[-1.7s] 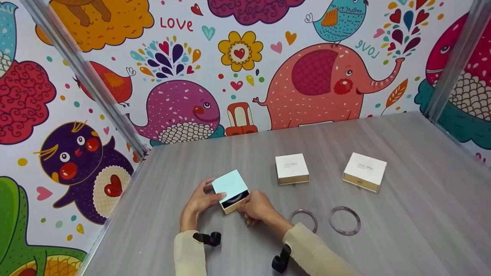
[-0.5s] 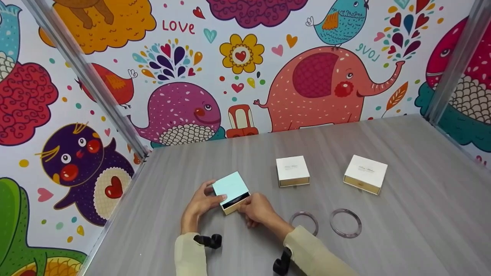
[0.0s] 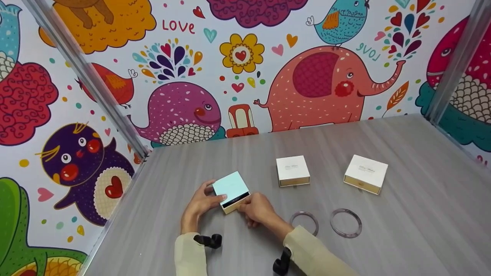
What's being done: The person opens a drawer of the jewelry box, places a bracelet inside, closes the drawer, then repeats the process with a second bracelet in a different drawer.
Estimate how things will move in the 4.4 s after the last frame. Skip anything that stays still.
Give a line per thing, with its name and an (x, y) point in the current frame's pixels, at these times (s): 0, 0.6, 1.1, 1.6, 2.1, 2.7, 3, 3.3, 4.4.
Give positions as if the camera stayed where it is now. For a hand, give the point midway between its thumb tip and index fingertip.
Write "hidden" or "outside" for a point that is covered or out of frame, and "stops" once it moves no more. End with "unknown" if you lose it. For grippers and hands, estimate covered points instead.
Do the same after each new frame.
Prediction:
left hand: (220, 193) (220, 193) (220, 193) (220, 193) (221, 193) (220, 193) (220, 193) (220, 193) (226, 177)
right hand: (239, 215) (238, 213) (238, 213) (240, 213) (239, 211) (240, 211) (240, 211) (239, 211) (255, 198)

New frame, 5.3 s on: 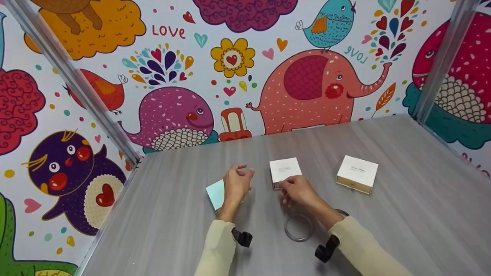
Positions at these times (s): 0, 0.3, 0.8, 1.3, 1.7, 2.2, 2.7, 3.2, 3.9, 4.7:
left hand: (250, 171) (259, 171) (266, 173) (273, 172) (276, 169) stops
right hand: (279, 191) (284, 189) (289, 190) (290, 193) (289, 193) stops

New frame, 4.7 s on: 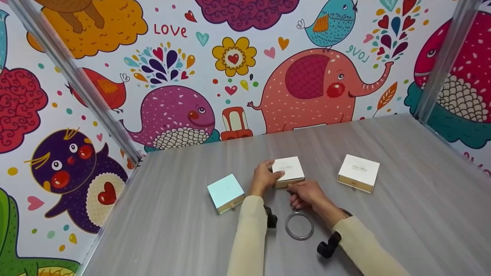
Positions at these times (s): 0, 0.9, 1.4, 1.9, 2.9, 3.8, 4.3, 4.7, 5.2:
right hand: (288, 194) (290, 198) (289, 199) (290, 200) (290, 202) (292, 204) stops

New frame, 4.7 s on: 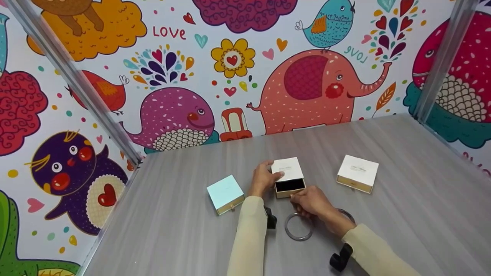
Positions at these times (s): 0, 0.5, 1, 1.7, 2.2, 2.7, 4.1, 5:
right hand: (292, 206) (293, 207) (293, 209) (293, 210) (294, 211) (294, 213) (296, 215) (297, 217)

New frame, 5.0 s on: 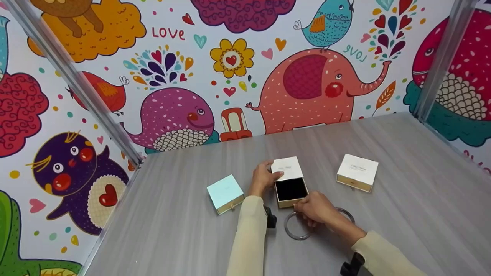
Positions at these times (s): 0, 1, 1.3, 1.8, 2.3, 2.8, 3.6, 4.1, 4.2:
right hand: (297, 216) (298, 216) (300, 216) (302, 219) (305, 220) (304, 221) (306, 222) (303, 221) (303, 220)

